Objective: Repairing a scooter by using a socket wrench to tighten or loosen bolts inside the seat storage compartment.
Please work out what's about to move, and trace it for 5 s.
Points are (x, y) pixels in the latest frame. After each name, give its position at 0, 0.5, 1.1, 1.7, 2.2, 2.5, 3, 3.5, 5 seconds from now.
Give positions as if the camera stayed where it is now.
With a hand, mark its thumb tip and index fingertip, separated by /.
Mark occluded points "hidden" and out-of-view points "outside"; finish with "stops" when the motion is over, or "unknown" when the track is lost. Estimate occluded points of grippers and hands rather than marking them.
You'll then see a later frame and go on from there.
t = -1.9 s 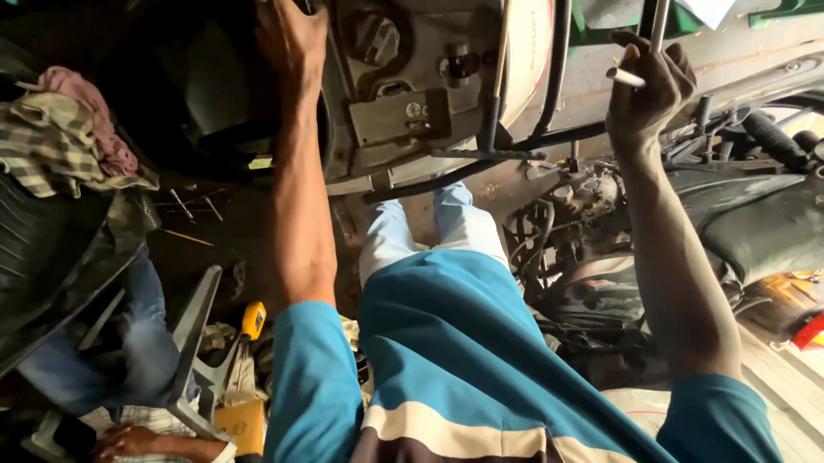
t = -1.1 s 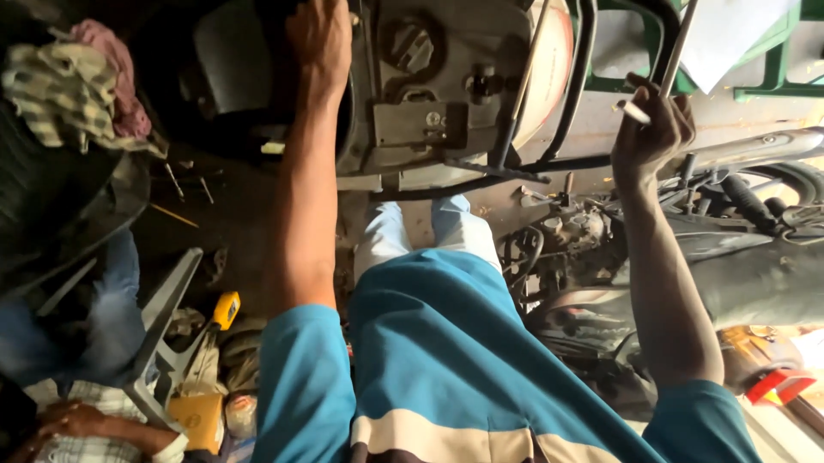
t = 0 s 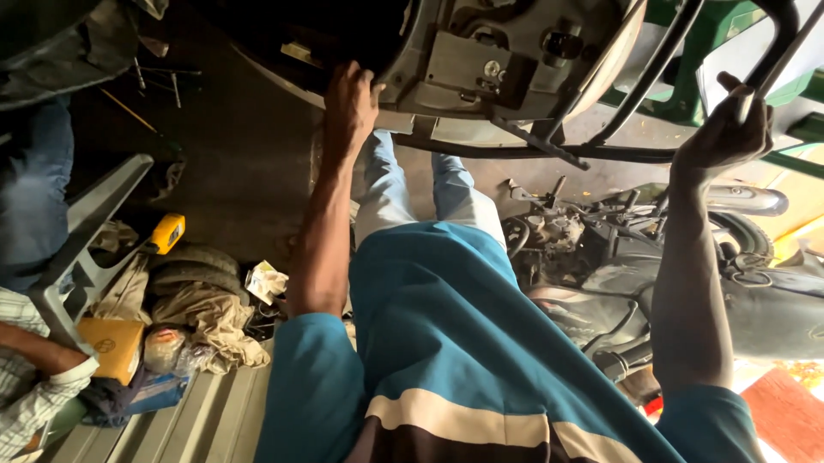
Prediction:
metal T-handle socket wrench: (767, 82) (778, 75) (789, 75) (786, 84) (775, 83) (785, 81) (779, 82) (785, 56) (272, 222)
left hand: (384, 88)/(372, 79) (374, 106)/(388, 83) (409, 106)/(409, 74) (397, 114)/(396, 82) (390, 95)/(393, 82) (389, 98)/(401, 73) (387, 110)/(401, 82) (388, 108)/(401, 76) (265, 188)/(259, 170)
right hand: (746, 85)/(730, 77) (760, 76)/(741, 69) (766, 75)/(745, 70) (770, 79)/(748, 73) (759, 82)/(736, 75) (769, 79)/(746, 73) (755, 85)/(737, 79) (772, 57)/(763, 49) (432, 68)/(437, 28)

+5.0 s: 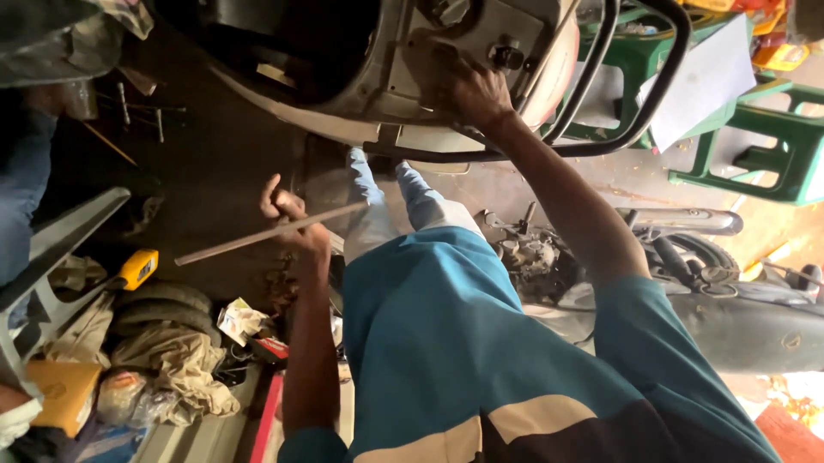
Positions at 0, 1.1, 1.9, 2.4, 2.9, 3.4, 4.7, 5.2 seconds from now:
metal T-handle socket wrench: (286, 229) (335, 160) (374, 161) (370, 161) (368, 160) (365, 163) (368, 163) (373, 167)
left hand: (282, 195)/(276, 177) (347, 158)/(346, 141) (375, 157)/(377, 126) (374, 151)/(372, 124) (374, 150)/(373, 122) (369, 154)/(367, 125) (374, 155)/(367, 127) (377, 162)/(373, 134)
right hand: (435, 93)/(440, 60) (375, 107)/(370, 91) (456, 122)/(447, 107) (399, 108)/(394, 99) (382, 110)/(376, 104) (389, 114)/(374, 96) (392, 115)/(382, 100) (402, 119)/(399, 104)

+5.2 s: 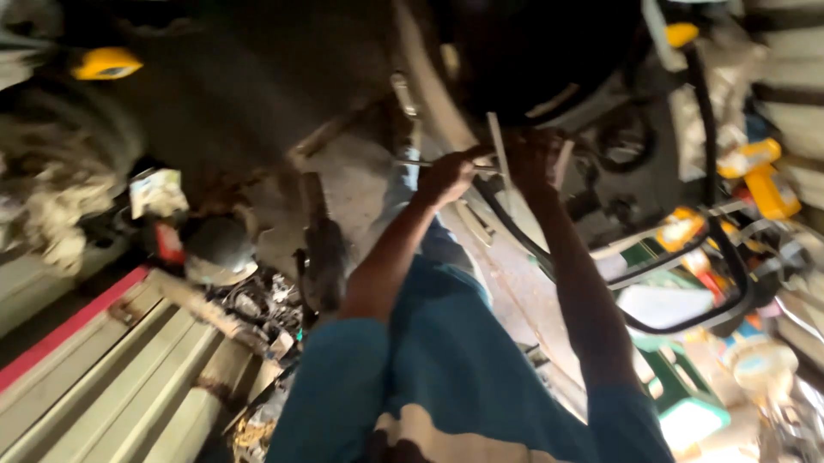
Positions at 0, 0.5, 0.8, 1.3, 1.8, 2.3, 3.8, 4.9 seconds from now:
left hand: (471, 166)/(493, 144) (466, 163)/(487, 142) (462, 166)/(485, 145) (475, 162)/(488, 140) (463, 152)/(480, 130) (473, 153)/(487, 132) (471, 156)/(488, 136) (468, 160)/(480, 137)
right hand: (508, 149)/(515, 136) (507, 146)/(509, 130) (500, 145)/(509, 134) (512, 141)/(517, 126) (497, 132)/(500, 118) (504, 133)/(511, 120) (504, 136)/(508, 133) (548, 195)/(558, 171)

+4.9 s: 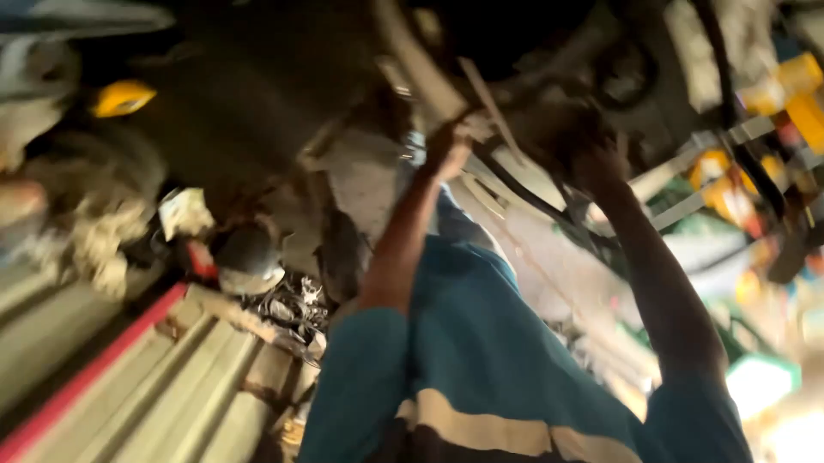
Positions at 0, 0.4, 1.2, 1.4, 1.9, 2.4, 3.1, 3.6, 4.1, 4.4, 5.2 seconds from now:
metal T-handle socket wrench: (466, 129) (463, 136) (452, 101) (455, 100) (485, 88) (526, 97) (521, 122) (525, 122) (526, 124) (522, 126) (520, 127)
left hand: (468, 133)/(478, 108) (461, 140)/(479, 110) (454, 111)/(465, 92) (458, 103)/(468, 87) (502, 81)/(512, 62) (540, 98)/(563, 88) (532, 120)/(574, 110) (530, 119)/(571, 106) (530, 120)/(570, 105) (527, 125)/(565, 105) (528, 125)/(562, 106)
right hand: (557, 160)/(566, 134) (579, 162)/(573, 146) (547, 141)/(562, 100) (554, 139)/(563, 120) (597, 100)/(603, 93) (617, 86)/(622, 79) (620, 96)/(625, 91) (633, 111)/(636, 104) (634, 106)/(645, 95) (632, 102)/(640, 91) (625, 96)/(632, 88)

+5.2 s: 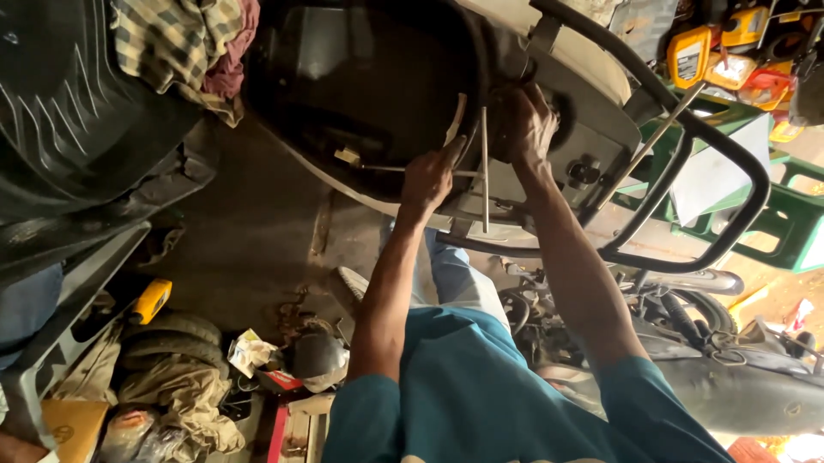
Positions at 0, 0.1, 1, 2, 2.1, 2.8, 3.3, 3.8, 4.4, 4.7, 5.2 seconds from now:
metal T-handle socket wrench: (440, 171) (441, 171) (445, 172) (362, 221) (354, 238) (327, 273) (329, 264) (333, 269) (342, 258) (343, 252) (339, 260)
left hand: (447, 163)/(461, 135) (448, 162)/(461, 135) (449, 160)/(464, 135) (367, 209)/(356, 185) (355, 224)/(344, 200) (333, 259)/(309, 249) (339, 254)/(316, 240) (337, 260)/(314, 244) (345, 252)/(323, 236) (349, 247)/(325, 234) (343, 254)/(324, 236)
right hand: (501, 100)/(501, 90) (500, 98)/(502, 89) (502, 96)/(499, 88) (449, 46)/(452, 6) (457, 45)/(453, 4) (451, 31)/outside (452, 26)/(450, 12) (456, 34)/outside (442, 32)/(442, 19) (454, 33)/(432, 1) (451, 38)/(431, 8)

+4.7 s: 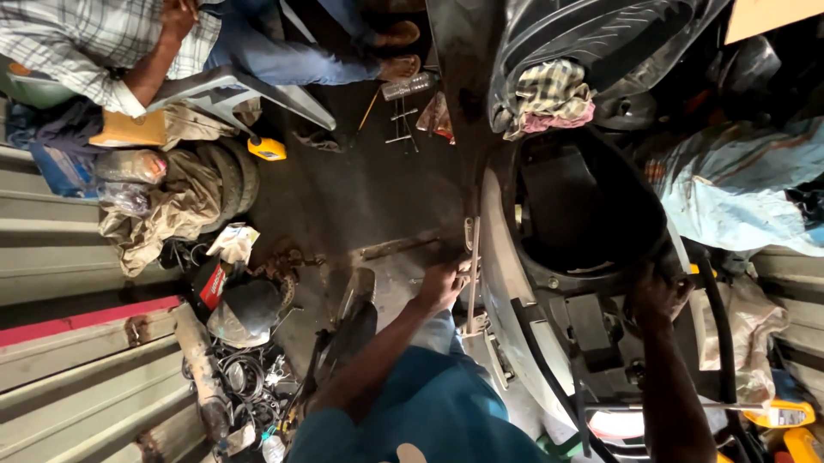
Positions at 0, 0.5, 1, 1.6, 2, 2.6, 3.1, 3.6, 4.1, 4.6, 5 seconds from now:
metal T-handle socket wrench: (458, 273) (462, 273) (459, 272) (455, 274) (446, 270) (405, 210) (409, 170) (415, 171) (444, 170) (655, 273) (679, 266)
left hand: (462, 276)/(472, 254) (466, 274)/(481, 254) (463, 275)/(478, 260) (460, 272)/(475, 259) (452, 266)/(467, 252) (411, 212)/(412, 201) (422, 170)/(434, 153) (427, 175)/(443, 153) (458, 182)/(471, 160) (501, 215)/(521, 191) (496, 224)/(513, 210)
right hand: (641, 285)/(652, 261) (638, 284)/(647, 262) (635, 290)/(644, 270) (632, 290)/(644, 262) (635, 284)/(647, 261) (634, 284)/(655, 273) (524, 219)/(530, 225) (458, 188)/(455, 182) (457, 175)/(456, 172) (638, 263)/(641, 256) (687, 263)/(695, 260)

